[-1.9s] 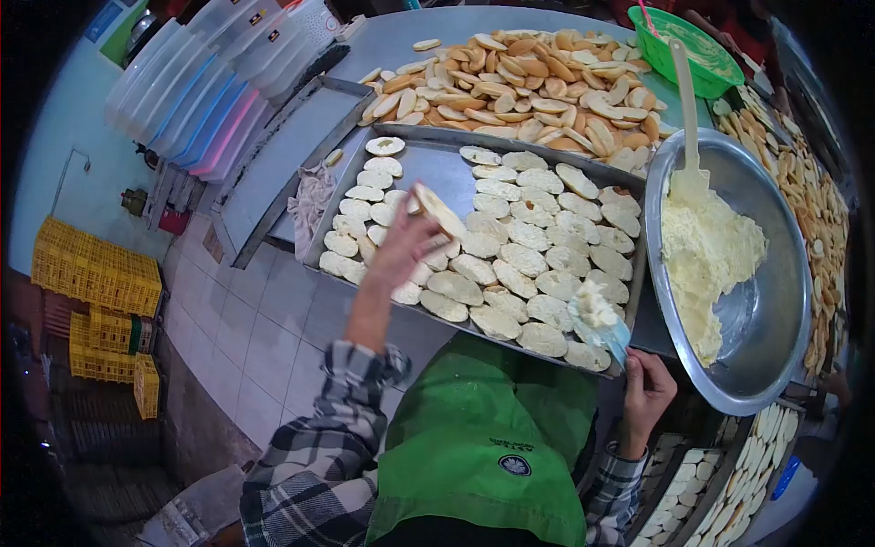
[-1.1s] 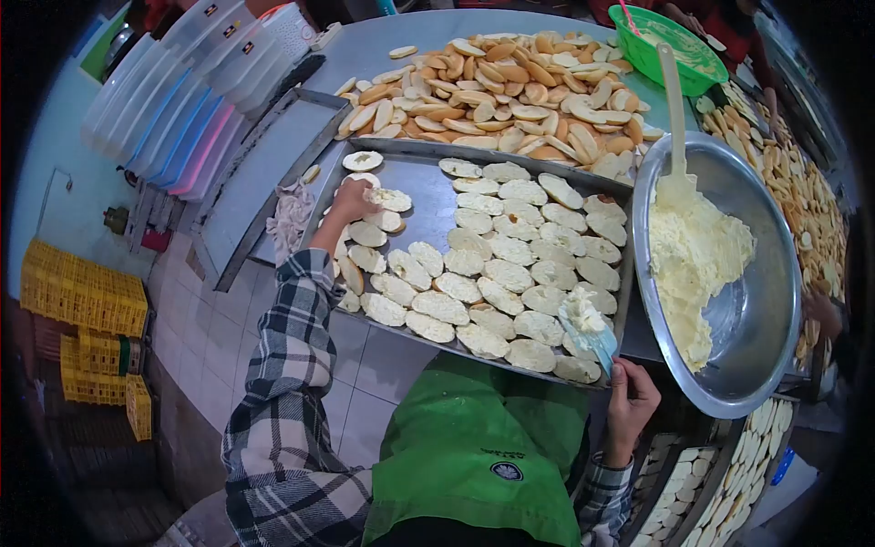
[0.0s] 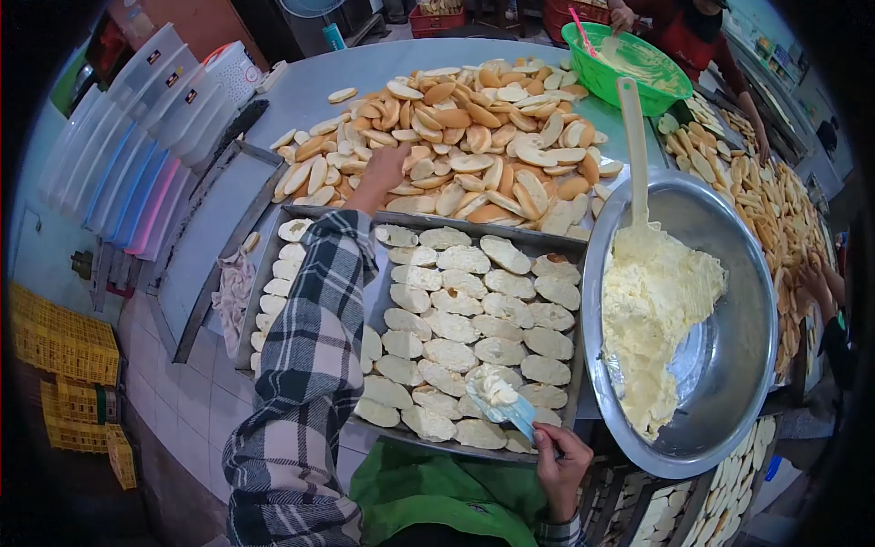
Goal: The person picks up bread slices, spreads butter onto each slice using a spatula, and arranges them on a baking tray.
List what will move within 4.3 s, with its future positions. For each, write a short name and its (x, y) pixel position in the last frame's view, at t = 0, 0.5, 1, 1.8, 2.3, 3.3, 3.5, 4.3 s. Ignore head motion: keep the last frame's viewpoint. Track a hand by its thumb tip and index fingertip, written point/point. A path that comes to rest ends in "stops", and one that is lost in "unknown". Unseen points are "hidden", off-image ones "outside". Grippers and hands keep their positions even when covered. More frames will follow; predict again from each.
light blue spatula: (510, 406) (511, 404) (466, 442) (473, 446) (488, 433) (541, 249) (570, 199) (590, 182)
oval bread slice: hidden (397, 300) (444, 438) (442, 465) (422, 423) (468, 189) (484, 156) (501, 151)
left hand: (399, 164)/(405, 150) (365, 290)/(378, 274) (423, 450)/(439, 397) (415, 472)/(447, 402) (407, 455)/(408, 377) (462, 195)/(448, 166) (484, 152)/(466, 139) (495, 138)/(497, 140)
right hand: (542, 431)/(541, 425) (535, 443)/(541, 431) (501, 474)/(502, 463) (516, 472)/(514, 465) (517, 469)/(520, 455) (572, 303)/(570, 282) (590, 252)/(591, 231) (602, 240)/(599, 218)

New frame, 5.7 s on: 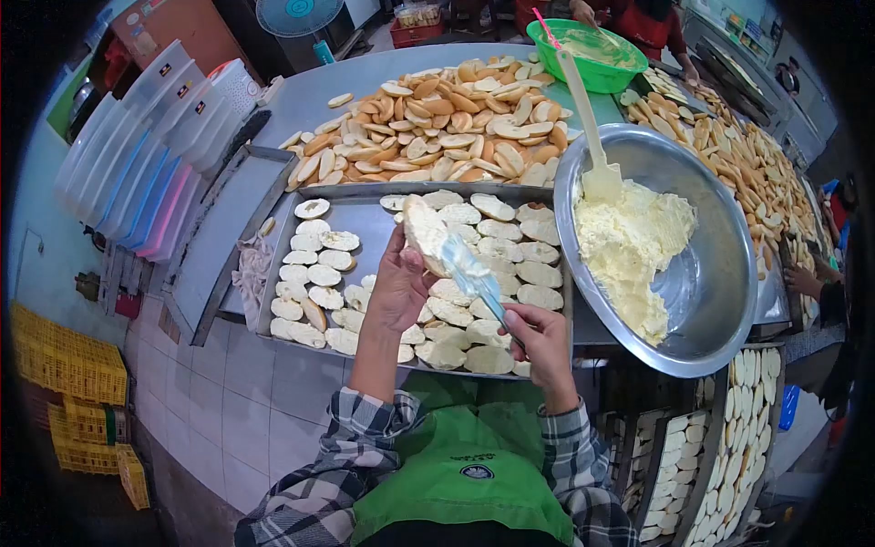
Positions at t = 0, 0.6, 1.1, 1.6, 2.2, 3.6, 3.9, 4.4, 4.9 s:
light blue spatula: (476, 279) (492, 282) (468, 273) (510, 272) (419, 253) (531, 272) (581, 275) (601, 280) (623, 287)
oval bread slice: (427, 235) (418, 261) (450, 298) (374, 249) (394, 269) hidden (349, 226) stops
left hand: (409, 248)/(413, 215) (404, 281)/(406, 242) (427, 293)/(436, 265) (355, 247)/(371, 239) (375, 255)/(397, 246) (412, 177)/(414, 166) (478, 185)/(473, 169) (483, 159)/(486, 149) (525, 144)/(531, 136)
right hand: (507, 314)/(500, 306) (527, 321)/(523, 298) (516, 311)/(507, 291) (535, 318)/(535, 292) (476, 282)/(464, 260) (569, 315)/(567, 292) (608, 320)/(611, 300) (627, 327)/(632, 304) (647, 336)/(652, 314)

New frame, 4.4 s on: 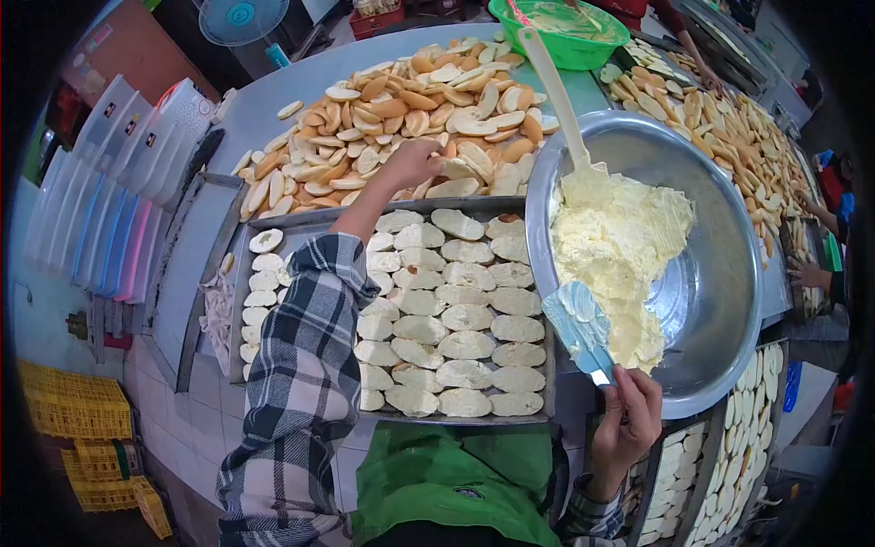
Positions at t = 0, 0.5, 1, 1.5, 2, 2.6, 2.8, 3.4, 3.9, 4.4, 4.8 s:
light blue spatula: (584, 335) (610, 342) (651, 342) (613, 298) (614, 304) (605, 291) (633, 264) (488, 395) (460, 413) (469, 388) (471, 432)
oval bread slice: hidden (501, 138) (415, 257) (420, 349) (449, 372) (438, 379) (439, 373) (435, 392) (398, 370) (440, 426) (414, 406)
left hand: (440, 171)/(444, 157) (487, 149)/(494, 139) (410, 279)/(408, 255) (431, 368)/(427, 329) (440, 379)/(448, 346) (424, 394)/(436, 353) (418, 390)/(435, 347) (408, 409)/(425, 361) (387, 408)/(383, 344) (421, 449)/(433, 380) (388, 431)/(404, 365)
right hand: (614, 389)/(621, 368) (636, 398)/(644, 377) (691, 352)/(688, 348) (642, 301)/(641, 301) (644, 312)/(637, 323) (632, 300)/(621, 307) (653, 302)/(640, 300) (533, 432)/(531, 422) (518, 440)/(519, 426) (524, 415)/(525, 407) (524, 444)/(516, 441)

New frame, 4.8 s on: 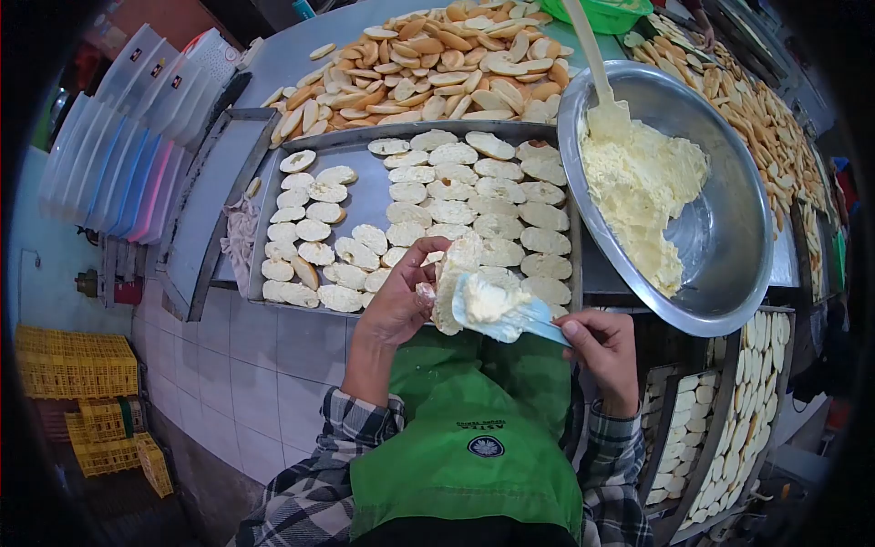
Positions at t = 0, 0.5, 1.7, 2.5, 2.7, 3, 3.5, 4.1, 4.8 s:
light blue spatula: (511, 310) (516, 291) (486, 277) (521, 266) (529, 264) (525, 256) (527, 259) (518, 257) (520, 254)
oval bread slice: (454, 283) (457, 280) (393, 221) (301, 162) (314, 157) (317, 164) (320, 163) stops
left hand: (433, 292)/(447, 240) (449, 285)/(455, 246) (389, 246)/(367, 202) (291, 153)/(291, 154) (306, 146)/(310, 153) (301, 154)/(307, 168) (308, 187)/(300, 177) (310, 178)/(305, 162) (330, 158)/(306, 150)
right hand: (565, 323)/(556, 324) (571, 303)/(570, 299) (527, 303)/(525, 296) (555, 297)/(550, 295) (560, 296)/(556, 293) (555, 285)/(551, 286) (559, 289)/(555, 287) (550, 286)/(546, 285) (552, 285)/(549, 283)

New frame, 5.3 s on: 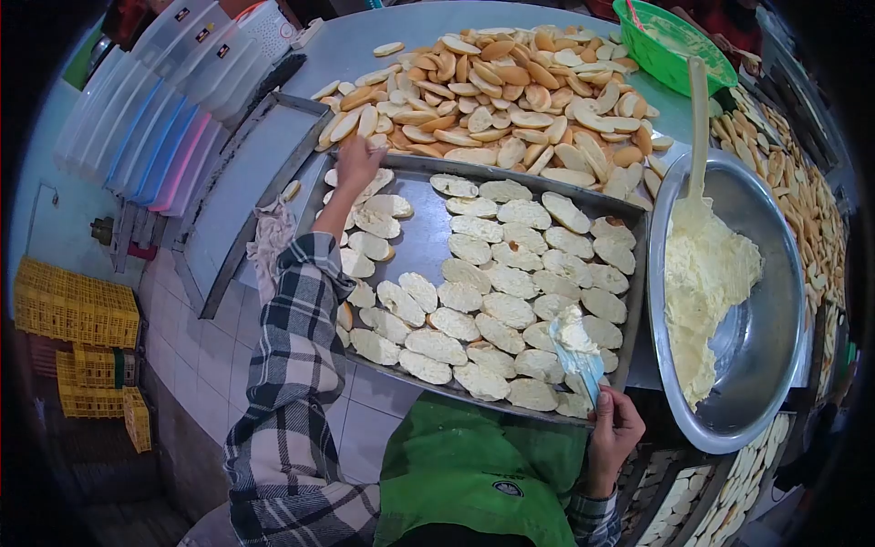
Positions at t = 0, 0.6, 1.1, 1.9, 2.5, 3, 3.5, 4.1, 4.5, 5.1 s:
light blue spatula: (580, 356) (583, 353) (564, 356) (513, 393) (540, 375) (536, 402) (554, 377) (584, 351) (593, 350) (602, 345)
oval bread slice: hidden hidden (466, 236) (497, 392) (475, 366) (514, 385) (505, 410) (476, 329) (378, 178) (398, 182)
left hand: (383, 153)/(365, 150) (443, 147)/(435, 140) (466, 222)/(466, 215) (482, 394)/(496, 341) (454, 380)/(461, 317) (495, 388)/(500, 341) (489, 399)/(503, 355) (461, 334)/(456, 282) (388, 178)/(368, 166) (393, 196)/(374, 182)
right hand: (604, 394)/(600, 389) (610, 394)/(607, 388) (588, 396)/(591, 385) (548, 425)/(555, 413) (583, 416)/(582, 402) (579, 429)/(582, 421) (591, 417)/(594, 403) (606, 404)/(612, 387) (615, 403)/(622, 387) (622, 399)/(629, 384)

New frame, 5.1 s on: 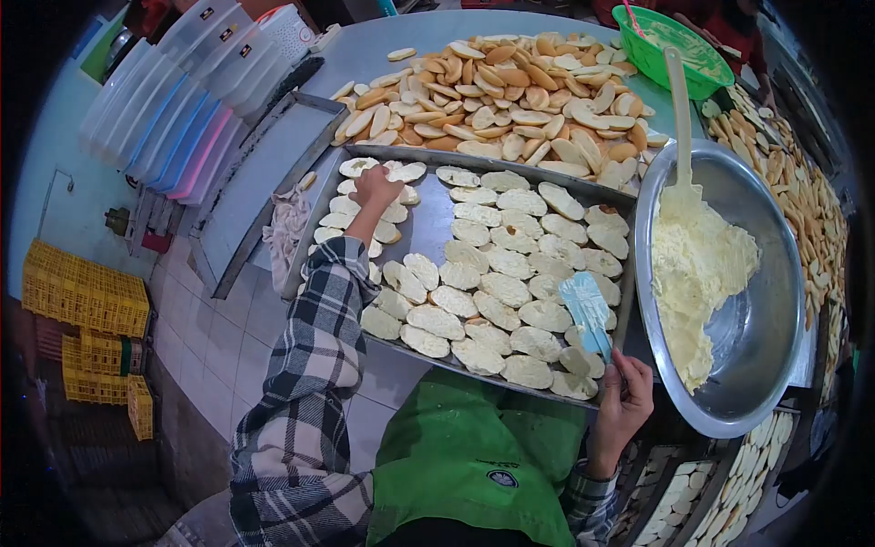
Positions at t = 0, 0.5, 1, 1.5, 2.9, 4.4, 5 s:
light blue spatula: (591, 315) (595, 315) (633, 332) (715, 328) (701, 313) (572, 340) (532, 366)
oval bread slice: hidden hidden hidden hidden (502, 315) (507, 343) (477, 317)
left hand: (401, 186)/(385, 173) (286, 234)/(280, 226) (328, 172)/(326, 170) (571, 160)/(578, 144) (487, 312)/(499, 291) (480, 336)/(505, 303) (461, 337)/(460, 278)
right hand: (612, 369)/(618, 353) (618, 369)/(625, 352) (644, 386)/(662, 366) (740, 375)/(740, 360) (721, 335)/(712, 334) (588, 397)/(594, 383) (579, 404)/(578, 391)

